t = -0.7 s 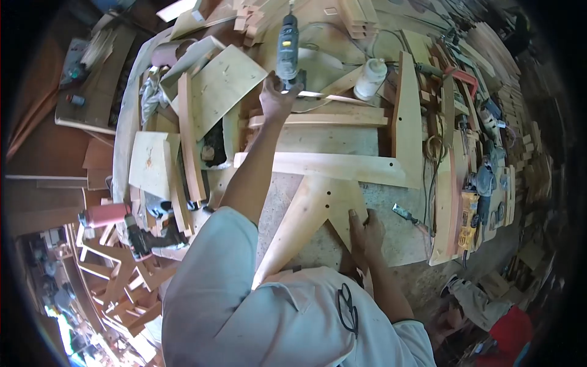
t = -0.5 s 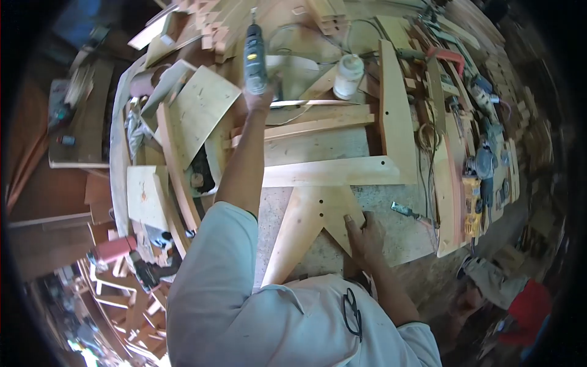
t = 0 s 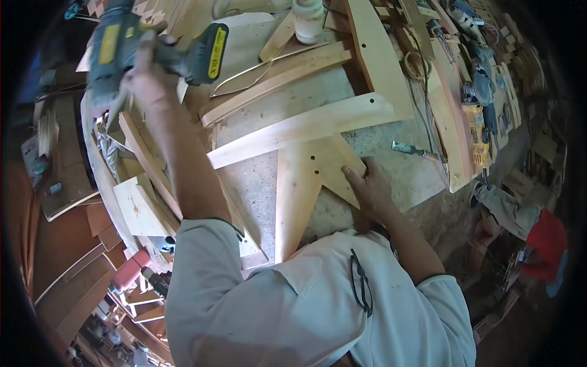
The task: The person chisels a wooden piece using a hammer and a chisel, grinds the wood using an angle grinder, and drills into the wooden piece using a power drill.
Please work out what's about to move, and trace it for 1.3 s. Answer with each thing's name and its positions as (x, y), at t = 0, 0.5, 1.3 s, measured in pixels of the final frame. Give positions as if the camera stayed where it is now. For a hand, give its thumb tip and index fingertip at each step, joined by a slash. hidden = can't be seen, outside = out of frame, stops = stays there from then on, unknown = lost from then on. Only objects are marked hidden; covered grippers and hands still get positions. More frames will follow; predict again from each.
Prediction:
gray and yellow cordless drill: (124, 50) (215, 210) (268, 232)
left hand: (154, 37)/(157, 27) (238, 223)/(223, 197) (290, 257)/(267, 219)

